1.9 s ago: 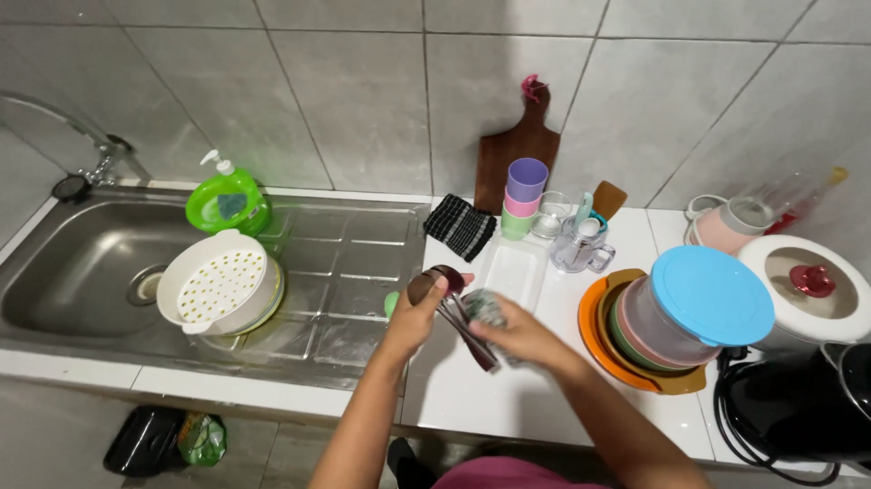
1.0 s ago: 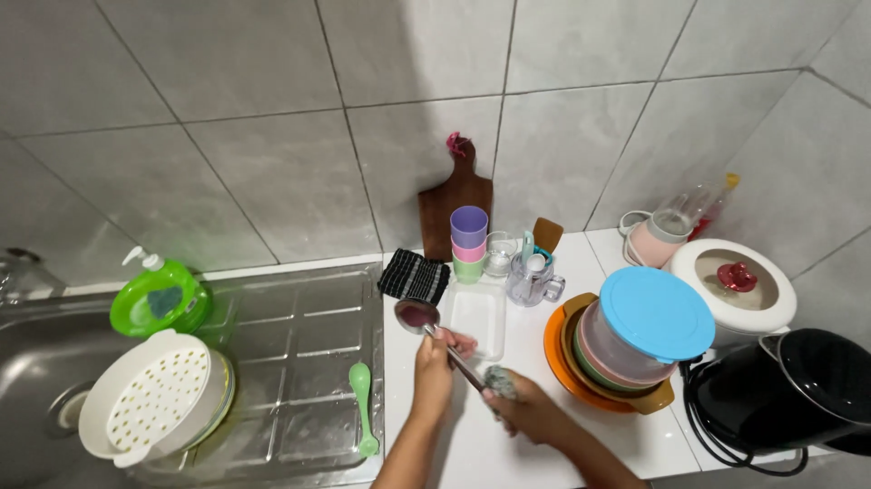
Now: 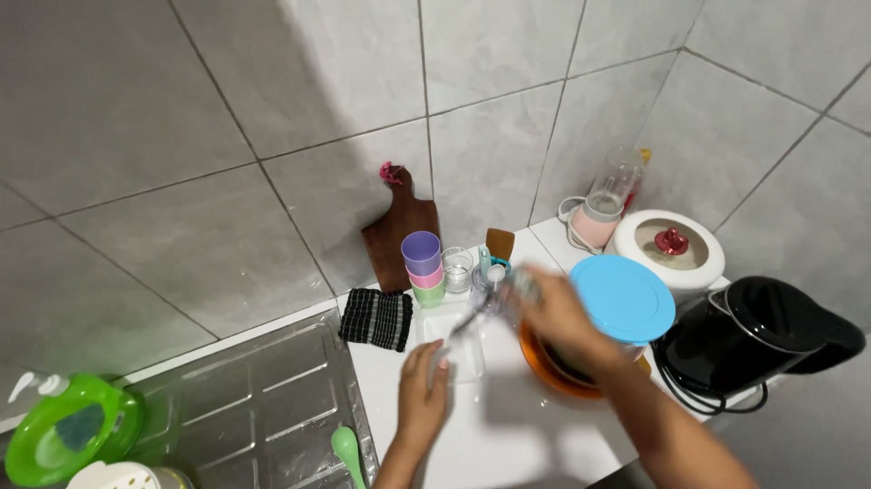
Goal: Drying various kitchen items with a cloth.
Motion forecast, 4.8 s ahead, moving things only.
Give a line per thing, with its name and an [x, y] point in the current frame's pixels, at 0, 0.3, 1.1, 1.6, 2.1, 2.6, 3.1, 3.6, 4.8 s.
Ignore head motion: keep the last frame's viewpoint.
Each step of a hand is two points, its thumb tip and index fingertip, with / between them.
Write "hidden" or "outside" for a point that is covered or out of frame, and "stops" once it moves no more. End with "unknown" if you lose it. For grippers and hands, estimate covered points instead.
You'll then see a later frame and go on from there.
green checkered cloth: [521, 287] [514, 246] [490, 267] [455, 358] [429, 418] [384, 441] [406, 436] [417, 444] [412, 459]
bunch of metal spoons: [472, 316] [499, 268] [481, 285] stops
light green plastic spoon: [350, 456] [350, 456] [350, 456] [350, 456] [301, 478] [340, 475] [396, 452] [404, 453] [403, 473]
left hand: [444, 360]/[445, 350] [431, 372]/[431, 364] [392, 399]/[393, 391] outside outside outside outside outside [391, 476]/[388, 456]
right hand: [501, 296]/[504, 288] [515, 253]/[513, 235] [488, 286]/[497, 257] [435, 376]/[440, 353] [416, 444]/[415, 420] [391, 459]/[375, 427] [389, 447]/[387, 390] [396, 432]/[405, 354] [403, 479]/[382, 422]

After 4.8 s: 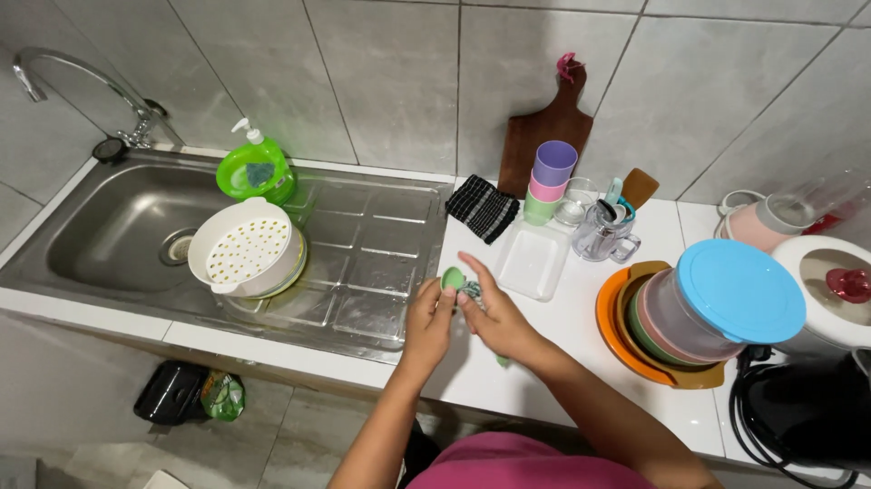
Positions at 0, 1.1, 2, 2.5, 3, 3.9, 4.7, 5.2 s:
green checkered cloth: [471, 291] [482, 298] [542, 286] [762, 186] [746, 189] [717, 203] [695, 220] [562, 212]
light green plastic spoon: [461, 292] [437, 295] [513, 303] [649, 190] [638, 189] [620, 198] [614, 211] [618, 201]
left hand: [451, 289]/[454, 280] [443, 293]/[467, 288] [501, 325]/[491, 318] [507, 310]/[498, 284] [511, 310]/[506, 290] [516, 313]/[513, 294] [513, 313]/[510, 294] [501, 304]/[496, 287]
right hand: [458, 298]/[462, 253] [477, 298]/[483, 265] [527, 295]/[529, 281] [677, 170]/[666, 156] [656, 180]/[661, 164] [645, 179]/[645, 171] [623, 217]/[627, 200] [546, 222]/[557, 199]

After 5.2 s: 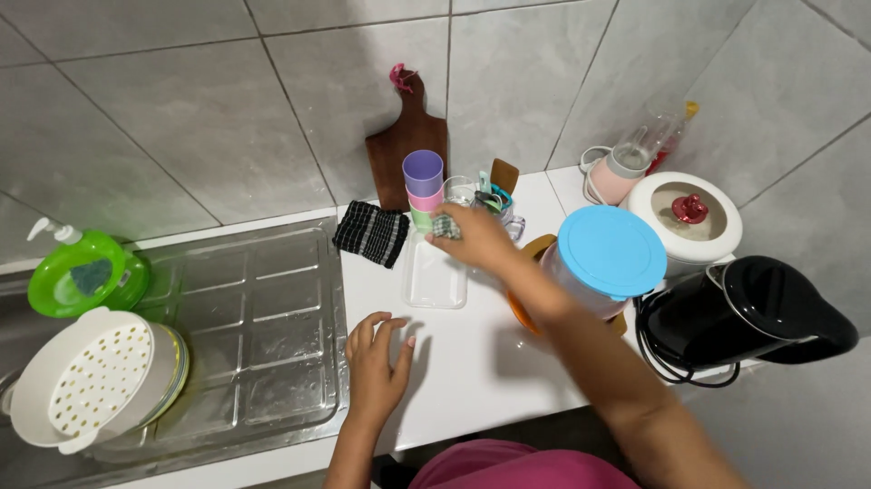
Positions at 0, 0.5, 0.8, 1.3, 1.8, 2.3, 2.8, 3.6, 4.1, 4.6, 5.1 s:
green checkered cloth: [445, 225] [486, 280] [488, 271] [479, 257] [476, 233] [477, 227] [416, 258] [293, 336] [288, 333] [294, 330] [296, 332]
clear mug holding utensils: [495, 213] [493, 218] [497, 213] [500, 201] [499, 180] [494, 170] [488, 174] stops
white perforated steamer basket: [90, 380] [90, 380] [90, 380] [90, 380] [90, 380] [90, 380] [90, 380] [119, 366] [139, 352] [98, 346] [102, 350]
left hand: [412, 341]/[403, 324] [389, 346]/[383, 332] [378, 336]/[371, 322] [383, 312]/[378, 299] [374, 302]/[368, 290] [368, 303]/[362, 291] [365, 319]/[357, 299] [168, 379]/[142, 362] [116, 384]/[116, 381] outside outside
right hand: [433, 240]/[436, 214] [476, 236]/[482, 231] [488, 228]/[499, 225] [477, 218]/[520, 212] [481, 194]/[517, 188] [484, 192]/[517, 185] [418, 225]/[418, 219] [275, 341]/[271, 329] [271, 341]/[270, 327] [280, 335]/[277, 323] [280, 338]/[281, 327]

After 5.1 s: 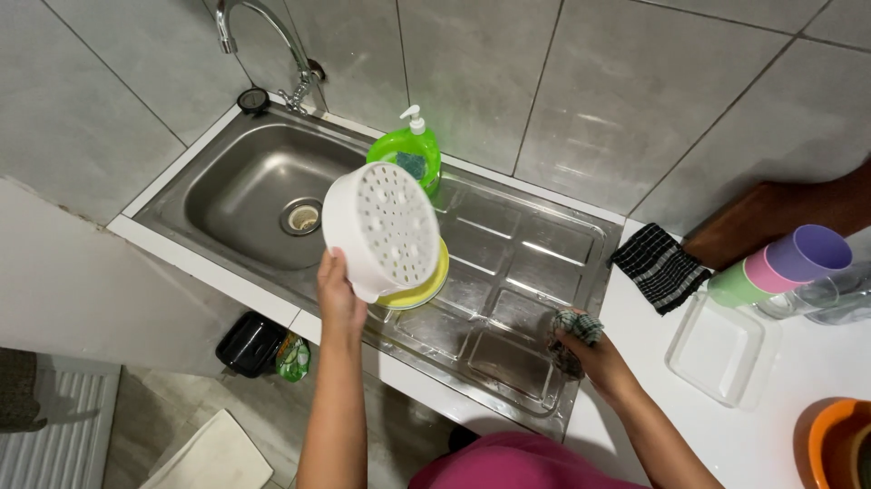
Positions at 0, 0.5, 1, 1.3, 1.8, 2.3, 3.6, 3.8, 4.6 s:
green checkered cloth: [574, 336] [557, 275] [560, 241] [552, 279] [618, 245] [543, 281] [566, 281] [575, 259] [567, 307]
white perforated steamer basket: [382, 231] [464, 259] [535, 301] [534, 293] [535, 260] [498, 240] [505, 278] [536, 305] [545, 317]
left hand: [338, 249]/[351, 234] [474, 296]/[468, 293] [526, 332]/[518, 334] [527, 328]/[529, 327] [468, 260]/[487, 248] [482, 253]/[493, 233] [440, 260]/[480, 246] [475, 277]/[511, 272] [500, 291]/[530, 286]
right hand: [561, 332]/[558, 319] [551, 299]/[547, 250] [557, 255]/[545, 220] [547, 299]/[535, 257] [628, 244]/[596, 225] [544, 303]/[559, 252] [552, 297]/[564, 251] [574, 263]/[601, 219] [564, 303]/[590, 256]

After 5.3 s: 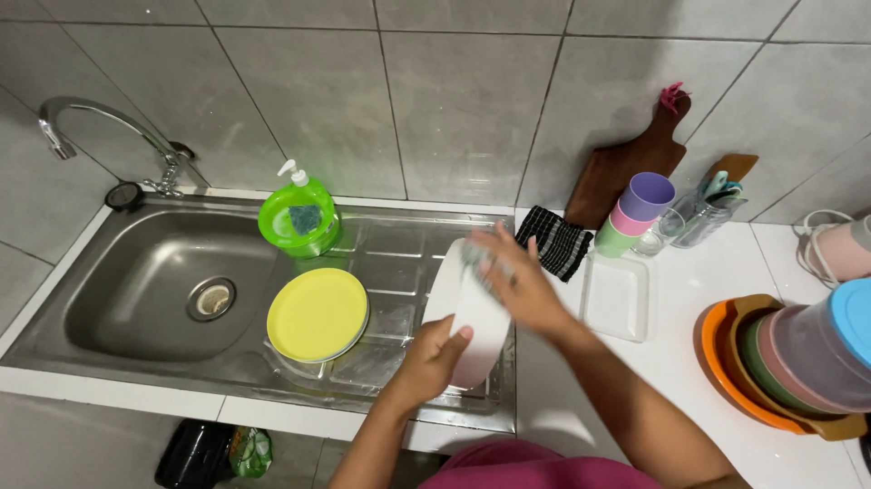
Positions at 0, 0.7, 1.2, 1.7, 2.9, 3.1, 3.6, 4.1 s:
green checkered cloth: [479, 258] [491, 255] [497, 271] [504, 290] [472, 274] [462, 263] [436, 342] [421, 339]
white perforated steamer basket: [468, 312] [457, 332] [455, 329] [461, 302] [445, 303] [469, 311] [443, 299] [464, 308]
left hand: [468, 328]/[478, 332] [421, 333]/[443, 325] [380, 299]/[406, 291] [377, 302]/[405, 306] [411, 346]/[376, 291] [425, 347]/[399, 291] [396, 338]/[371, 277] [417, 348]/[398, 281]
right hand: [477, 276]/[466, 252] [496, 242]/[476, 244] [506, 246]/[489, 265] [498, 288]/[503, 295] [476, 305]/[464, 264] [478, 295]/[457, 257] [458, 367]/[441, 358] [450, 344]/[434, 328]

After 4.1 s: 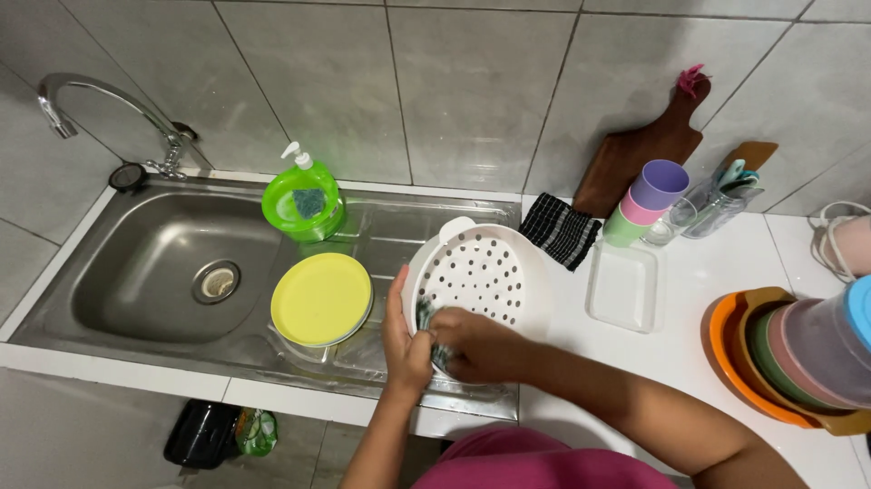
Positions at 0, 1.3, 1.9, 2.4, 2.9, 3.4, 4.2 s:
green checkered cloth: [429, 326] [497, 347] [580, 317] [572, 354] [609, 316] [624, 325] [573, 368]
white perforated steamer basket: [474, 296] [535, 310] [566, 313] [570, 310] [588, 314] [602, 328] [609, 338]
left hand: [425, 335]/[407, 267] [488, 361]/[455, 296] [526, 367]/[474, 309] [533, 367]/[483, 317] [549, 360]/[503, 308] [552, 356]/[533, 300] [546, 353]/[531, 311]
right hand: [458, 332]/[441, 316] [525, 356]/[493, 318] [590, 343]/[571, 313] [589, 380]/[566, 350] [595, 363]/[581, 344] [607, 364]/[591, 351] [579, 381]/[562, 358]

